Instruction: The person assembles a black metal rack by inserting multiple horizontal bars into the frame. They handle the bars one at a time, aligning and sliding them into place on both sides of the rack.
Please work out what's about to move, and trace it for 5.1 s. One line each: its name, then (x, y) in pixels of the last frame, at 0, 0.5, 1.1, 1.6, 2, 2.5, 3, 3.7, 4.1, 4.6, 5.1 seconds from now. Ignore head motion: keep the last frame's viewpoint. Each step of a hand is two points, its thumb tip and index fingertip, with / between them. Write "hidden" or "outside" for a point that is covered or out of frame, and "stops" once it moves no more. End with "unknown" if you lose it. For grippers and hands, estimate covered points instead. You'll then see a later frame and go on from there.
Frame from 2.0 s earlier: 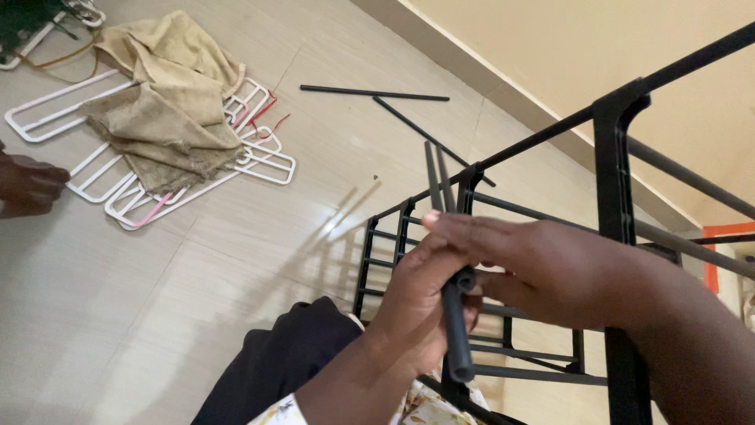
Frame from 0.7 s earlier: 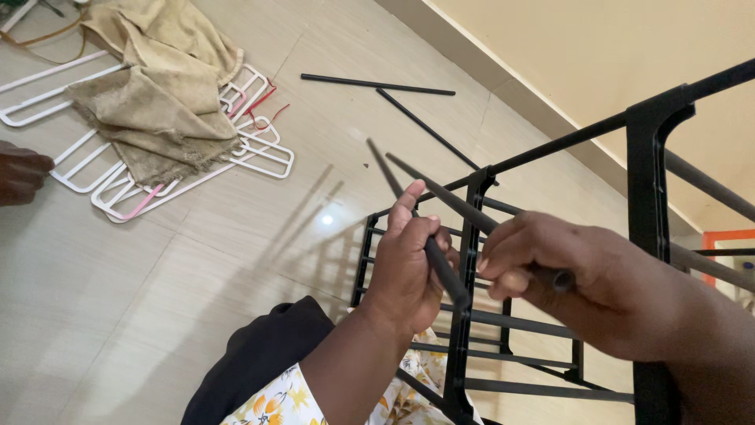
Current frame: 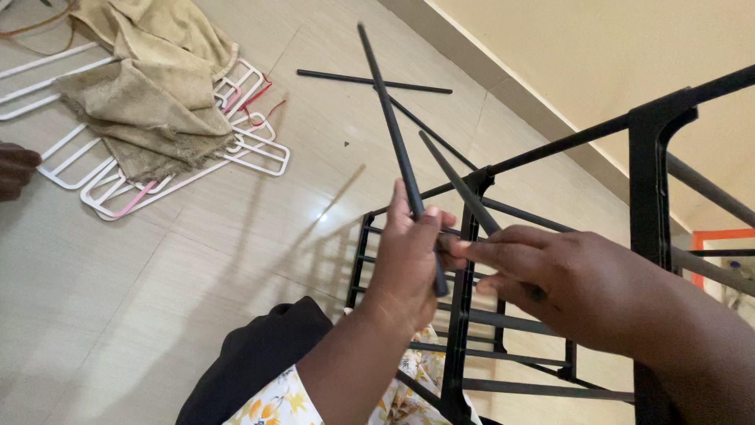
black metal rod: (400, 153) (387, 112) (383, 134) (315, 242) (297, 233) (322, 220) (265, 312) (364, 195) (353, 206) (310, 247) (314, 224)
black metal rod: (478, 210) (470, 215) (461, 242) (436, 217) (432, 209) (431, 206) (440, 211) (443, 224) (456, 223) (446, 199) (445, 237)
black metal rod: (374, 81) (374, 81) (374, 81) (361, 169) (363, 196) (363, 196) (363, 196) (372, 174) (369, 178) (310, 230) (342, 209)
black metal rod: (432, 133) (432, 133) (432, 133) (422, 186) (438, 222) stops
left hand: (434, 209)/(399, 184) (365, 174)/(365, 155) (361, 171)/(356, 168) (261, 298)/(270, 277) (211, 304)/(228, 274) (257, 256)/(273, 240) (182, 380)/(185, 361) (299, 246)/(298, 241) (284, 252)/(281, 254) (262, 322)/(260, 317) (265, 295)/(266, 297)
right hand: (493, 299)/(456, 256) (518, 325)/(493, 293) (503, 351)/(488, 318) (461, 261)/(458, 248) (456, 254)/(456, 239) (468, 261)/(463, 244) (469, 254)/(470, 236) (519, 295)/(512, 278) (529, 311)/(517, 290) (493, 240)/(492, 230) (544, 335)/(532, 305)

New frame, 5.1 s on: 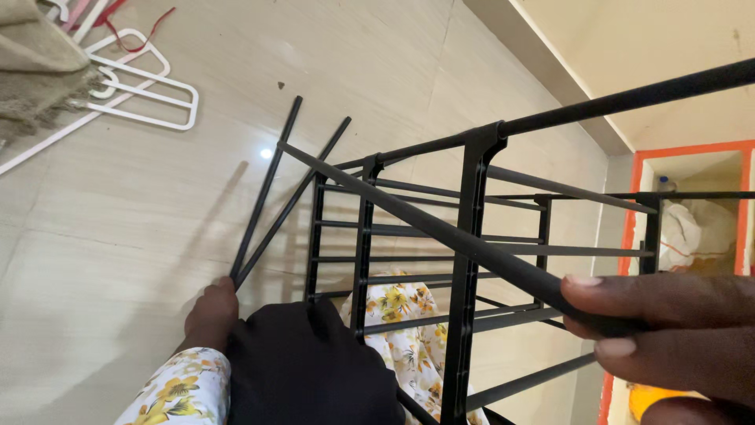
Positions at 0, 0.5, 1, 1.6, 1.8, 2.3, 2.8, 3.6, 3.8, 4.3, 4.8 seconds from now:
black metal rack: (513, 248) (513, 248) (513, 248) (513, 248) (513, 248) (513, 248) (513, 248) (513, 248) (513, 248) (651, 230) (615, 224)
black metal rod: (264, 191) (274, 167) (320, 117) outside outside outside outside outside outside hidden (692, 226)
black metal rod: (454, 238) (539, 213) outside (645, 388) outside (551, 391) (509, 351) outside outside hidden (694, 234)
black metal rod: (293, 202) (354, 250) outside outside outside outside outside outside outside hidden hidden
left hand: (227, 289)/(228, 289) (236, 298)/(220, 295) (221, 397)/(197, 388) outside outside outside outside outside outside outside outside/(493, 405)
right hand: (633, 394)/(607, 344) (604, 263)/(600, 237) outside outside outside (609, 351)/(604, 359) (527, 387)/(547, 360) outside outside outside outside/(676, 401)

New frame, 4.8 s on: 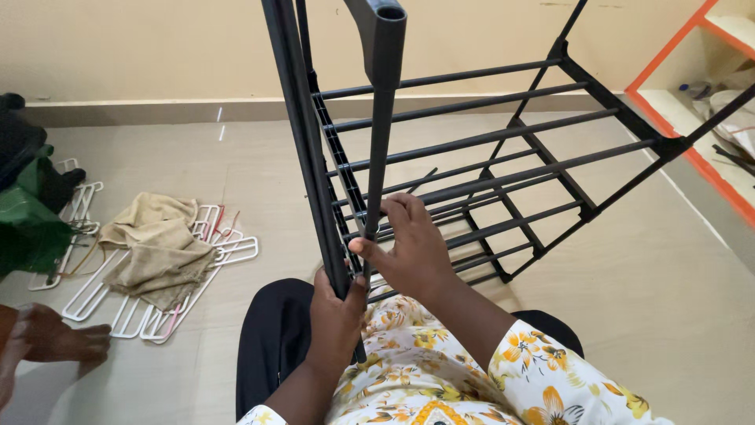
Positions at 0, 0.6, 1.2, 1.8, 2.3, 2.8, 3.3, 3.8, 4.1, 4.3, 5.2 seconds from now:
black metal rack: (472, 159) (459, 171) (455, 164) (470, 156) (455, 172) (471, 174) (467, 164) (420, 169) (418, 153) (418, 153) (439, 162)
black metal rod: (309, 159) (319, 162) (310, 164) (292, 163) (317, 172) (340, 176) (332, 180) (333, 182) (334, 176) (340, 173) (396, 165)
black metal rod: (319, 159) (328, 163) (321, 165) (302, 164) (327, 172) (347, 175) (341, 180) (341, 181) (344, 176) (349, 172) (407, 164)
black metal rod: (314, 159) (324, 163) (316, 164) (296, 163) (322, 172) (343, 176) (336, 180) (337, 182) (338, 176) (344, 173) (401, 165)
left hand: (362, 273)/(348, 261) (373, 277)/(357, 262) (372, 275)/(354, 259) (365, 276)/(347, 265) (372, 280)/(358, 268) (379, 284)/(367, 270) (375, 288)/(363, 273) (374, 289)/(360, 273) (376, 288)/(362, 271) (378, 291)/(366, 275) (393, 302)/(385, 284)
right hand: (350, 246)/(378, 206) (467, 266)/(467, 233) (509, 242)/(510, 222) (544, 225)/(541, 220) (597, 218)/(589, 208) (504, 268)/(531, 232) (427, 234)/(449, 214) (513, 252)/(532, 239) (553, 235)/(593, 215) (442, 195)/(432, 184) (461, 169)/(458, 169)

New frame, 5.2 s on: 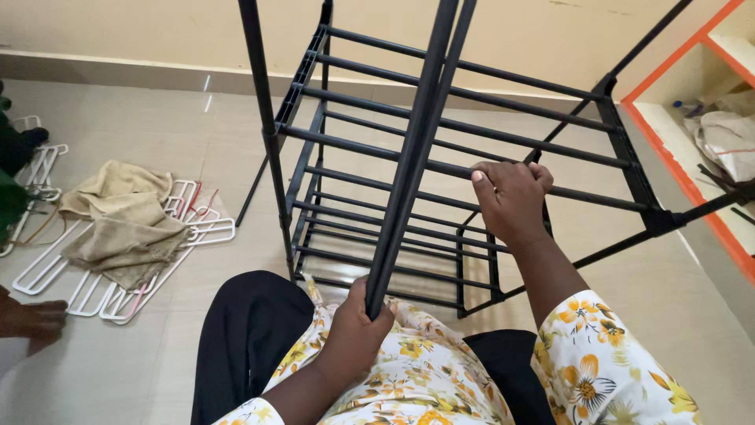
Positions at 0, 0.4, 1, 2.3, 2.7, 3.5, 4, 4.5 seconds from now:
black metal rack: (448, 165) (439, 172) (439, 182) stops
black metal rod: (409, 165) (424, 166) (430, 162) (277, 284) (278, 286) (282, 274) (271, 283) (261, 305)
black metal rod: (421, 165) (435, 166) (453, 163) (283, 294) (255, 296) (256, 252) (263, 275) (252, 314)
black metal rod: (415, 165) (428, 166) (440, 162) (273, 279) (272, 288) (269, 305) (260, 301) (273, 325)
left hand: (394, 307)/(385, 287) (406, 304)/(396, 278) (404, 334)/(393, 286) (311, 390)/(297, 335) (309, 382)/(281, 334) (276, 357)/(271, 313) (291, 350)/(293, 316) (279, 350)/(278, 325)
right hand: (478, 177)/(473, 176) (487, 197)/(488, 183) (397, 337)/(415, 267) (299, 361)/(294, 345) (301, 367)/(290, 332) (300, 353)/(282, 315) (312, 382)/(299, 313) outside/(278, 326)

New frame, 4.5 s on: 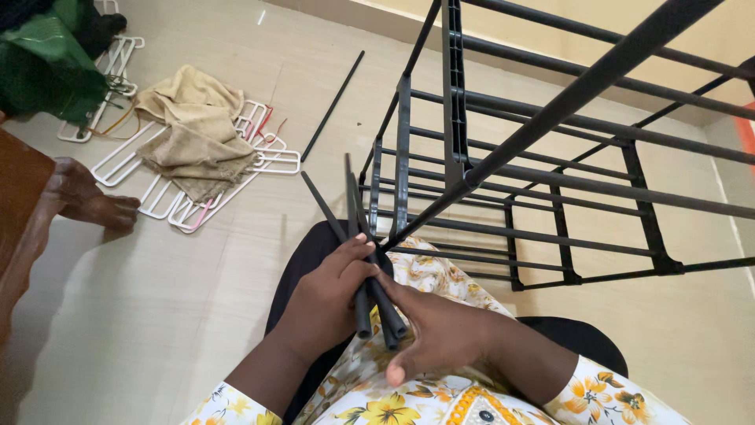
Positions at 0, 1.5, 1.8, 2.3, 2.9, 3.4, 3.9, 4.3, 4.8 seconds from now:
black metal rod: (356, 242) (308, 182) (317, 165) (327, 201) (371, 259) (405, 249) (428, 227) (387, 224) (382, 242)
black metal rod: (352, 250) (361, 227) (363, 238) (364, 238) (391, 252) (428, 243) (442, 224) (394, 218) (389, 237)
black metal rod: (369, 266) (314, 180) (323, 164) (336, 199) (380, 247) (413, 248) (418, 229) (373, 224) (368, 237)
left hand: (365, 291)/(374, 267) (329, 192)/(329, 186) (338, 180)/(338, 173) (345, 216)/(347, 209) (408, 260)/(413, 221) (472, 307)/(469, 218) (445, 252)/(459, 194) (377, 191)/(381, 190) (371, 198)/(371, 195)
right hand: (391, 381)/(367, 267) (391, 289)/(383, 271) (390, 290)/(381, 274) (387, 288)/(379, 270) (399, 279)/(387, 243) (430, 254)/(417, 231) (485, 217)/(462, 214) (413, 261)/(420, 246) (423, 281)/(422, 280)

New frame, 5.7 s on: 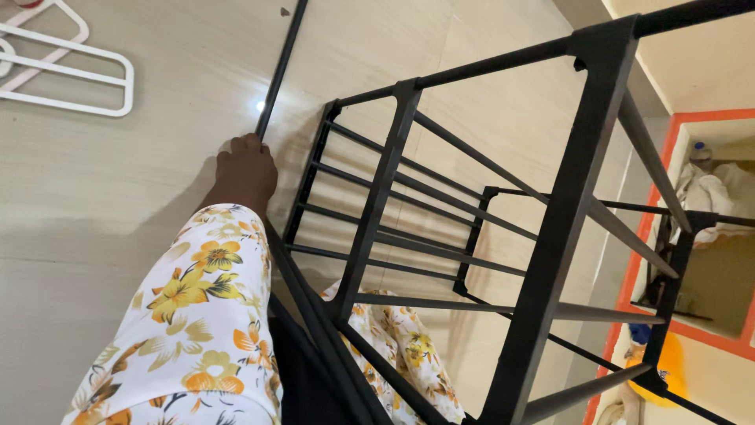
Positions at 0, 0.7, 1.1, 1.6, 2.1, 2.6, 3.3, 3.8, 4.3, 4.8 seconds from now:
black metal rack: (531, 224) (531, 224) (531, 224) (531, 224) (549, 156) (498, 194) outside stops
black metal rod: (316, 325) (398, 391) outside outside outside outside outside outside outside outside
black metal rod: (330, 331) (411, 389) outside outside outside outside outside outside outside outside
black metal rod: (301, 342) (392, 398) outside outside outside outside outside outside outside outside
black metal rod: (283, 59) outside hidden outside outside outside outside outside outside outside
left hand: (262, 164)/(258, 149) (319, 348)/(341, 341) outside outside (403, 265)/(423, 182) unknown
right hand: (370, 424)/(371, 420) (389, 413)/(396, 395) outside outside outside outside outside outside outside outside

